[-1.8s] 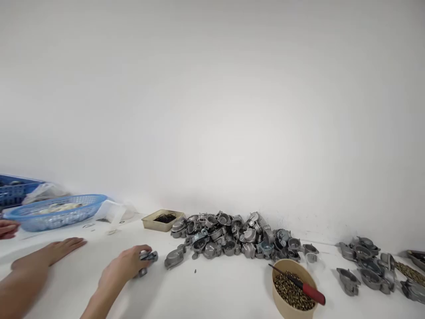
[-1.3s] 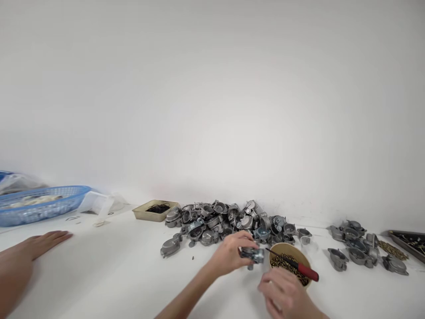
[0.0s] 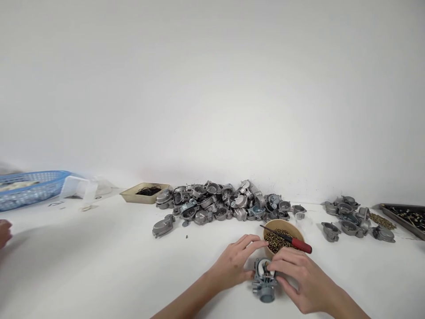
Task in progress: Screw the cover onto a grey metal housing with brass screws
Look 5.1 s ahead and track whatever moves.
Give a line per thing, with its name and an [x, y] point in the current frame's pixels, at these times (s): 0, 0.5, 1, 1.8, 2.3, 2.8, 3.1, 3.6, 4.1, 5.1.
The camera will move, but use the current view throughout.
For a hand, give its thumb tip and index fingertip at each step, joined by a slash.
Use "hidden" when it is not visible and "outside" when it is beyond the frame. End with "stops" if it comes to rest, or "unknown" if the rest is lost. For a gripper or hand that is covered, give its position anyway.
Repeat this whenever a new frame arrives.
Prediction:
grey metal housing with white insert: [264, 281] [261, 278] [259, 276] [258, 276] [259, 282] [260, 273] [255, 268] stops
grey metal cover: hidden [217, 213] [225, 213] [261, 242] [271, 255] [271, 260] [267, 264] stops
red-handled screwdriver: [294, 242] [294, 242] [294, 242] [294, 242] [294, 242] [294, 242] [294, 242] [298, 241] [306, 229] [321, 268]
left hand: [255, 267]/[268, 246] [217, 213]/[218, 209] [228, 221]/[226, 210] [260, 239]/[257, 228] [273, 266]/[271, 243] [269, 296]/[270, 257] [266, 296]/[268, 255] [265, 293]/[271, 250] [265, 294]/[270, 249] [266, 295]/[270, 243]
right hand: [281, 275]/[268, 274] [272, 273]/[267, 282] [270, 275]/[268, 285] [273, 273]/[268, 249] [277, 267]/[279, 249] [277, 269]/[274, 250] [272, 277]/[268, 257] [289, 236]/[285, 233] [301, 228]/[301, 232] [289, 236]/[283, 241]

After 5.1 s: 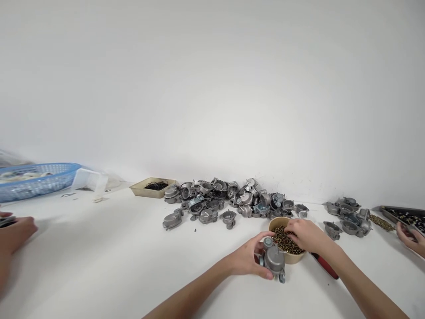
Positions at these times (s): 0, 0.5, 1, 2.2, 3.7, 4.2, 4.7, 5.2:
brass screw: hidden hidden hidden [286, 241] [283, 254] hidden hidden hidden
brass screw: hidden hidden hidden hidden hidden hidden [280, 228] [271, 262]
left hand: [273, 285]/[275, 239] [272, 277]/[280, 243] [272, 274]/[284, 247] [272, 274]/[284, 251] [270, 293]/[272, 247] [270, 296]/[275, 245] [273, 293]/[276, 249] [271, 285]/[271, 244]
right hand: [293, 233]/[287, 238] [290, 231]/[286, 235] [289, 231]/[288, 234] [289, 241]/[286, 244] [286, 252]/[284, 258] [285, 234]/[275, 238] [283, 228]/[277, 230] [269, 259]/[271, 267]

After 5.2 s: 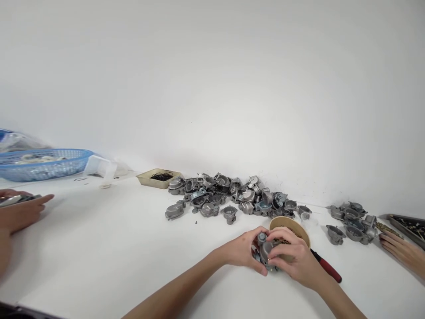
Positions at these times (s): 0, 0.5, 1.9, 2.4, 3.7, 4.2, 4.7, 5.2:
grey metal housing with white insert: [260, 254] [259, 256] [266, 262] [264, 263] [268, 271] stops
grey metal cover: [268, 251] [268, 252] [270, 255] [270, 257] [269, 263] stops
red-handled screwdriver: [323, 263] [323, 263] [327, 261] [337, 217] [289, 216] [284, 219] [285, 220] [289, 230]
left hand: [268, 284]/[271, 243] [268, 281]/[270, 243] [270, 276]/[279, 241] [272, 291]/[279, 251] [271, 289]/[279, 259] [267, 289]/[278, 259] stops
right hand: [268, 257]/[269, 265] [267, 258]/[265, 265] [329, 266]/[328, 258] [342, 211]/[333, 209] [281, 215]/[276, 202] [276, 219]/[270, 206] [279, 219]/[269, 206] [285, 235]/[275, 223]

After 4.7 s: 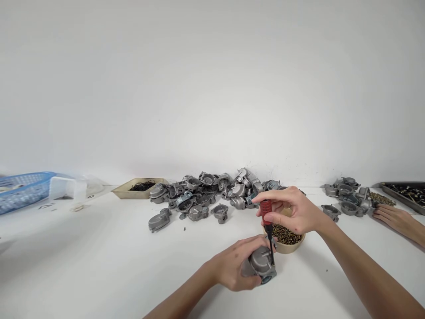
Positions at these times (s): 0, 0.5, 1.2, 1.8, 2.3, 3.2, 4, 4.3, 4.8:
red-handled screwdriver: [268, 221] [271, 235] [275, 228] [276, 228] [276, 232] [277, 225] [280, 228] [280, 226] [275, 224]
left hand: [260, 285]/[273, 255] [262, 285]/[272, 252] [263, 289]/[273, 252] [265, 289]/[273, 255] [267, 292]/[274, 252] [269, 301]/[273, 251] [269, 302]/[274, 252] stops
right hand: [265, 216]/[251, 204] [268, 240]/[255, 227] [272, 232]/[259, 218] [276, 225]/[255, 210] [272, 238]/[261, 232] [268, 234]/[259, 216] [268, 230]/[265, 224] [279, 230]/[268, 227] [266, 225]/[262, 219]

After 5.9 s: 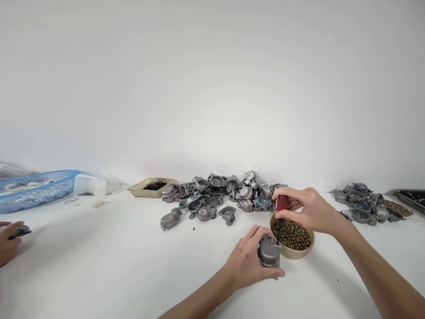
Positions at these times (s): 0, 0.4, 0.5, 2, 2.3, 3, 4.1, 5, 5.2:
red-handled screwdriver: [281, 211] [277, 211] [277, 211] [269, 228] [271, 233] [268, 232] [274, 238] [278, 235] [279, 234]
left hand: [281, 279]/[272, 240] [279, 278]/[271, 243] [275, 287]/[274, 245] [274, 291]/[272, 234] [274, 289]/[272, 238] [274, 288]/[274, 236] [273, 279]/[279, 255] stops
right hand: [276, 214]/[273, 205] [272, 211]/[265, 197] [272, 210]/[263, 195] [269, 226]/[254, 209] [274, 232]/[259, 228] [269, 233]/[252, 212] [282, 230]/[262, 231] [275, 240]/[264, 227] [283, 233]/[262, 223]

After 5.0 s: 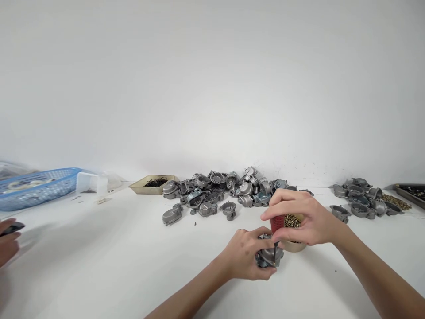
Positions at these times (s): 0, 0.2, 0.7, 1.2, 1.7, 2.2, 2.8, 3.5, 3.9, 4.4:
right hand: [273, 235]/[263, 222] [282, 228]/[261, 218] [279, 237]/[268, 220] [281, 230]/[261, 222] [275, 227]/[266, 219] [275, 230]/[264, 220] [272, 241]/[264, 225] [275, 227]/[257, 213] [273, 232]/[260, 219] [271, 237]/[260, 220]

